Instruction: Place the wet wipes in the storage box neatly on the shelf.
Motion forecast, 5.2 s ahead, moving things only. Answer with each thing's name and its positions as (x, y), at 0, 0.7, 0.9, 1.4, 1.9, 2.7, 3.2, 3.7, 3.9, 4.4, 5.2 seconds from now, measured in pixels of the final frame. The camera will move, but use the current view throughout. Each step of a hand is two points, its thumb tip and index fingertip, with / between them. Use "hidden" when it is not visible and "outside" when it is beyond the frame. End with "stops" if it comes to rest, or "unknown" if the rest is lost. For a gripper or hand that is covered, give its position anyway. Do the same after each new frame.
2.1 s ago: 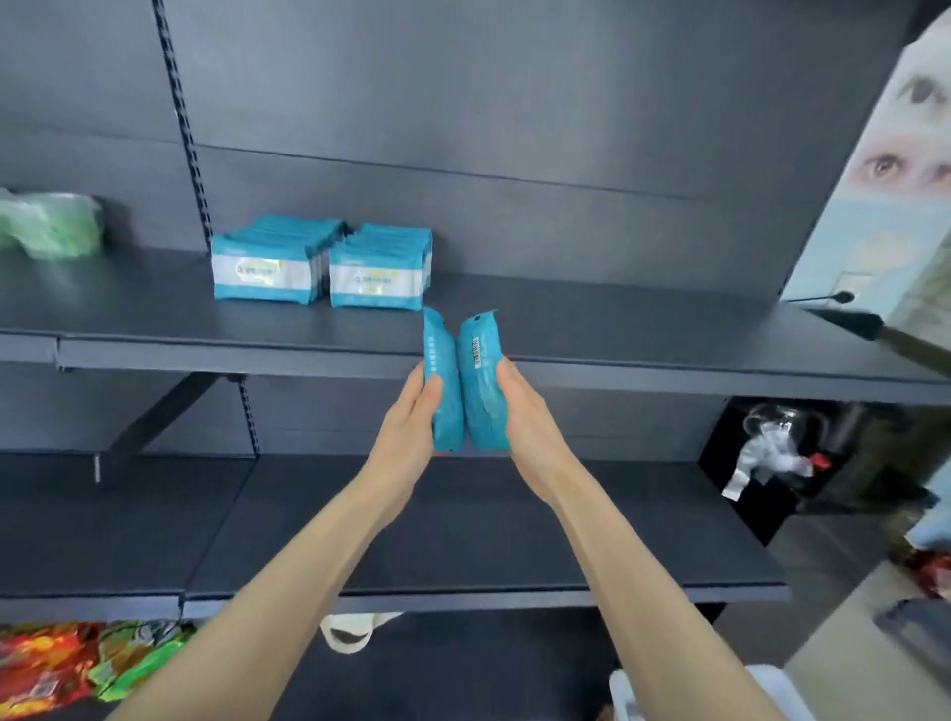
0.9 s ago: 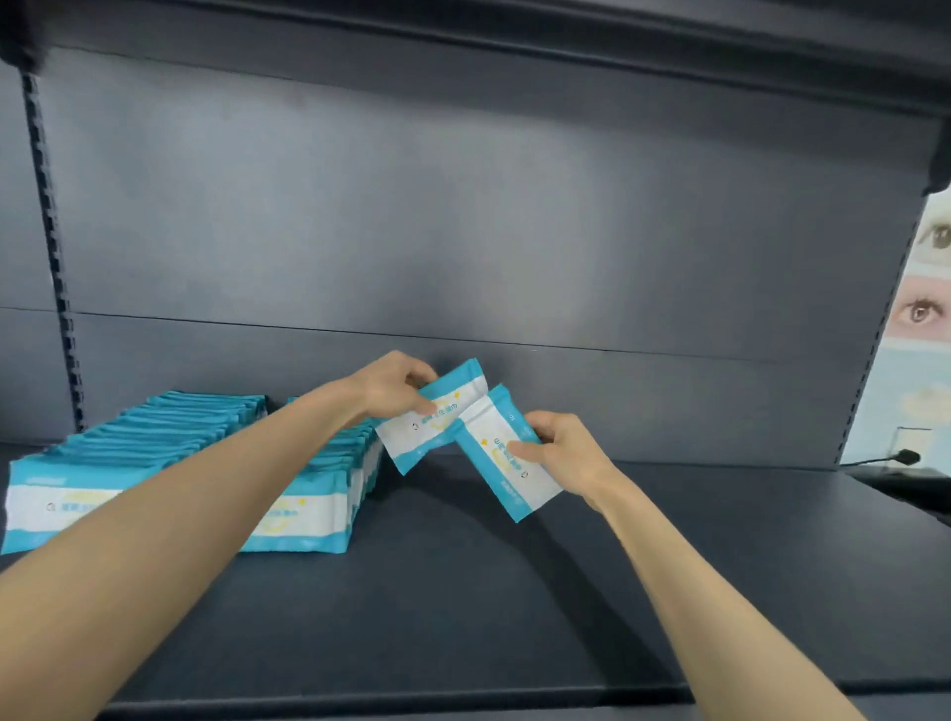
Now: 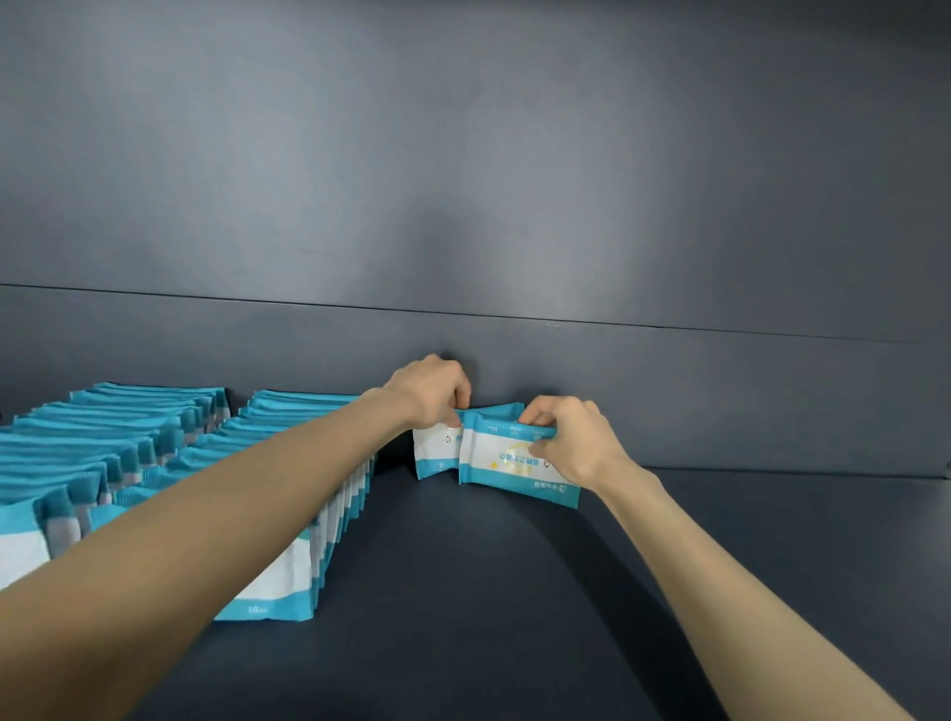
teal and white wet wipes pack: (443, 443) (421, 462) (421, 462) hidden hidden hidden hidden hidden hidden hidden hidden
teal and white wet wipes pack: (519, 459) (493, 393) (475, 412) (461, 447) (452, 448) (447, 443) (440, 447) (462, 449) stops
left hand: (456, 420)/(462, 407) (484, 410)/(478, 386) (473, 402)/(474, 380) (438, 439)/(445, 398) (437, 425)/(439, 395) (425, 418)/(437, 396) (413, 409)/(432, 376) (521, 482)/(524, 326) outside unknown
right hand: (538, 442)/(521, 423) (504, 404)/(517, 399) (500, 427)/(525, 407) (500, 440)/(515, 404) (488, 456)/(491, 406) (492, 438)/(492, 396) (489, 428)/(496, 374) (638, 460)/(647, 345) outside unknown

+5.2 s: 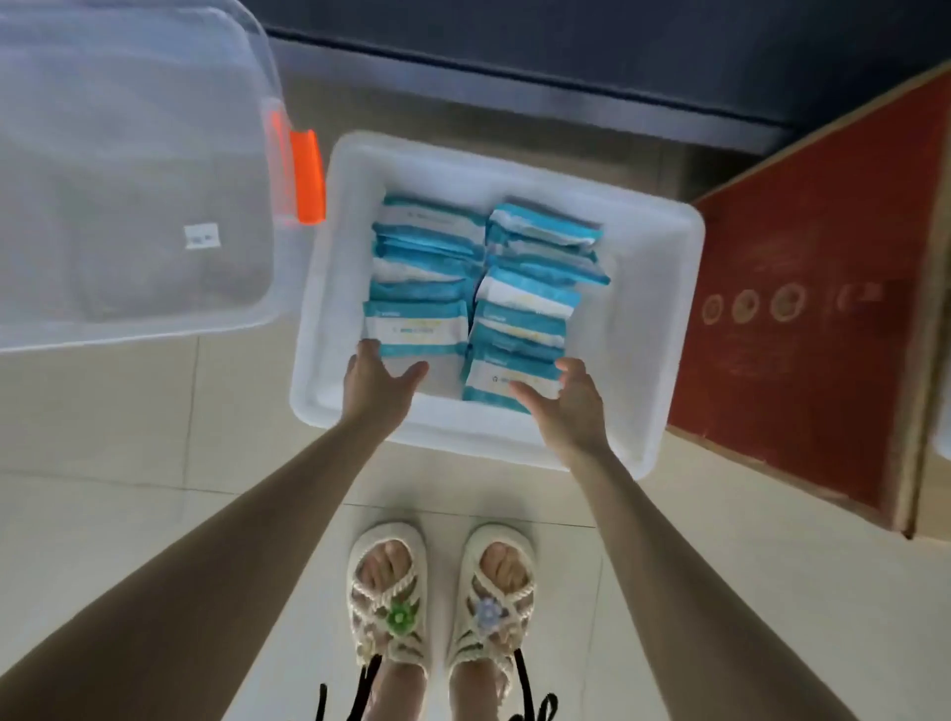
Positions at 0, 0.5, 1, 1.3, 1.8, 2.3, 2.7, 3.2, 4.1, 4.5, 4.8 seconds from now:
teal and white wet wipes pack: (513, 379) (495, 382) (584, 318) hidden hidden hidden hidden hidden hidden hidden hidden
left hand: (425, 360)/(385, 340) (433, 333)/(389, 331) (365, 303)/(335, 264) unknown
right hand: (507, 381)/(552, 360) (497, 373)/(547, 359) (606, 286)/(606, 305) unknown

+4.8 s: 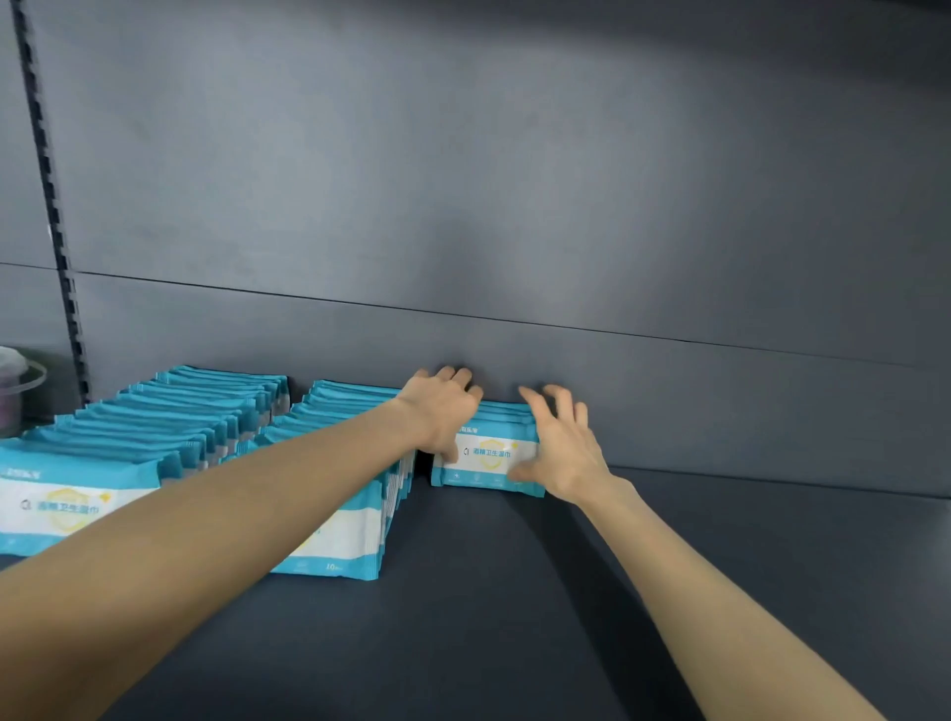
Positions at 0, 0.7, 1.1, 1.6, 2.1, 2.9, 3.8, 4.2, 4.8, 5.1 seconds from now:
teal and white wet wipes pack: (489, 453) (482, 444) (487, 446) (488, 421) stops
left hand: (458, 449)/(472, 388) (462, 437)/(465, 403) (461, 423)/(468, 393) (550, 440)/(549, 345) unknown
right hand: (511, 469)/(523, 387) (500, 460)/(506, 398) (516, 450)/(518, 386) (642, 467)/(656, 375) outside outside outside outside unknown

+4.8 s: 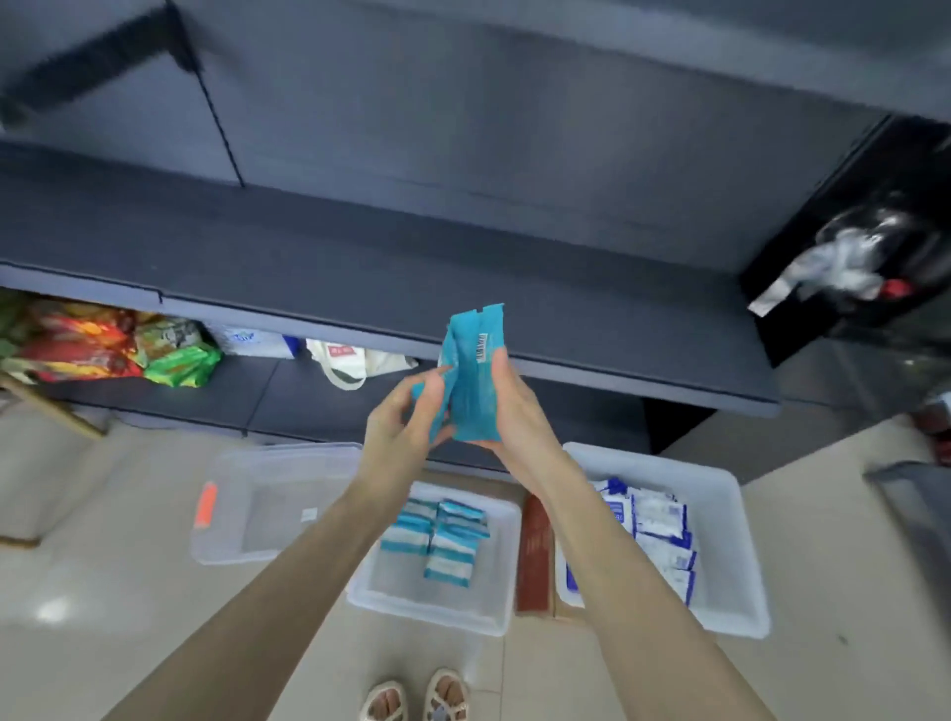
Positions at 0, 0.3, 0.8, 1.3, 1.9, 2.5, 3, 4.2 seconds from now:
teal and white wet wipes pack: (437, 389) (442, 202) outside outside outside outside outside hidden
teal and white wet wipes pack: (477, 373) (500, 207) outside outside outside outside outside outside
left hand: (438, 372)/(456, 369) (469, 218)/(477, 198) outside outside outside outside outside outside
right hand: (492, 346)/(454, 353) (505, 180)/(465, 177) outside outside outside outside outside outside

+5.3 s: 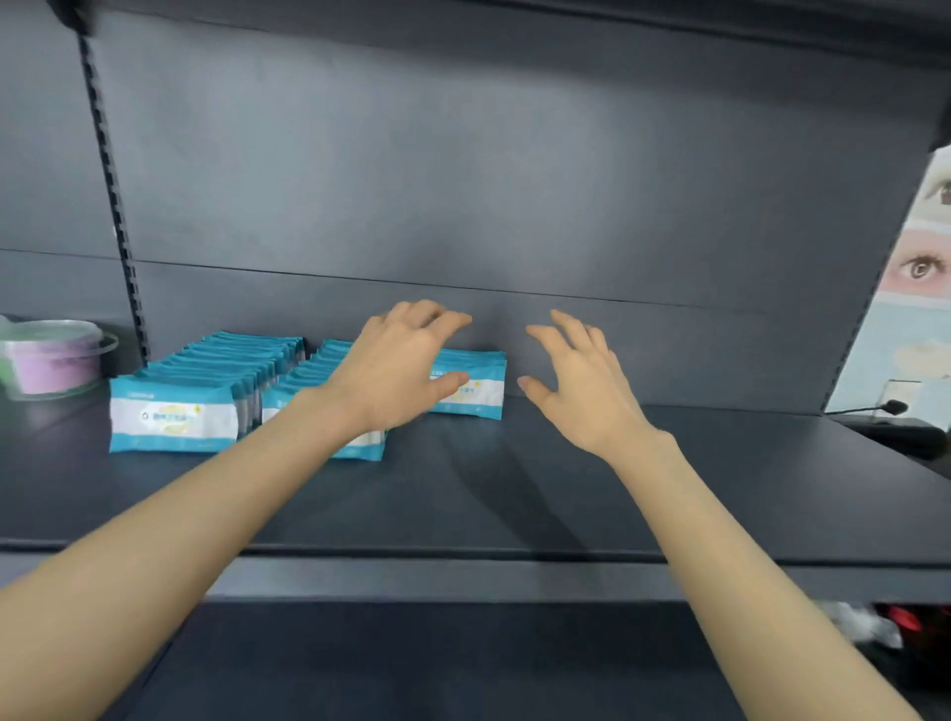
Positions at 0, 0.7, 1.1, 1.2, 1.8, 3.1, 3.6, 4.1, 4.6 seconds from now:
teal and white wet wipes pack: hidden outside outside outside outside outside outside outside (455, 528)
teal and white wet wipes pack: hidden outside outside outside outside outside outside outside (587, 541)
left hand: (468, 368)/(470, 309) outside outside outside outside outside outside outside (483, 566)/(442, 509)
right hand: (524, 373)/(529, 321) outside outside outside outside outside outside outside (597, 538)/(599, 509)

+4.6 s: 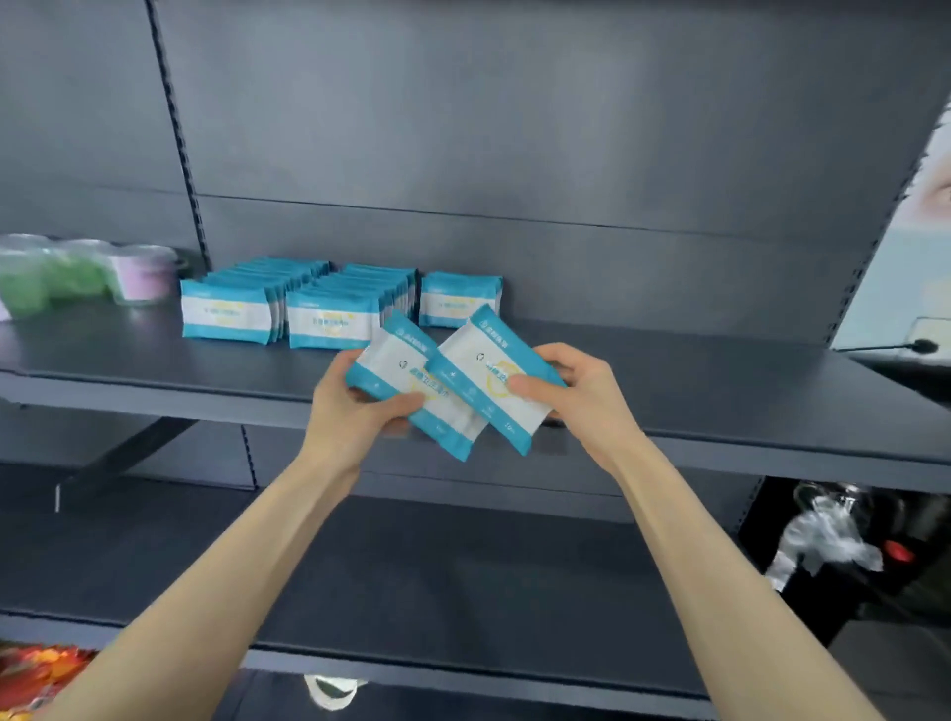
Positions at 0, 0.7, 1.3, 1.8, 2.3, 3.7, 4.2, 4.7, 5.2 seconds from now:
teal and white wet wipes pack: (416, 385) (445, 306) (442, 311) hidden hidden hidden hidden hidden hidden
teal and white wet wipes pack: (495, 378) (479, 307) (476, 313) (454, 310) (455, 312) (483, 335) hidden hidden hidden
left hand: (421, 396)/(394, 357) (434, 289)/(442, 276) (427, 292)/(429, 273) (437, 316)/(447, 272) (440, 315)/(444, 275) (489, 577)/(471, 514) outside outside outside
right hand: (508, 381)/(513, 362) (497, 308)/(496, 295) (490, 308)/(493, 298) (466, 306)/(477, 267) (470, 324)/(474, 274) (560, 573)/(560, 523) outside outside outside

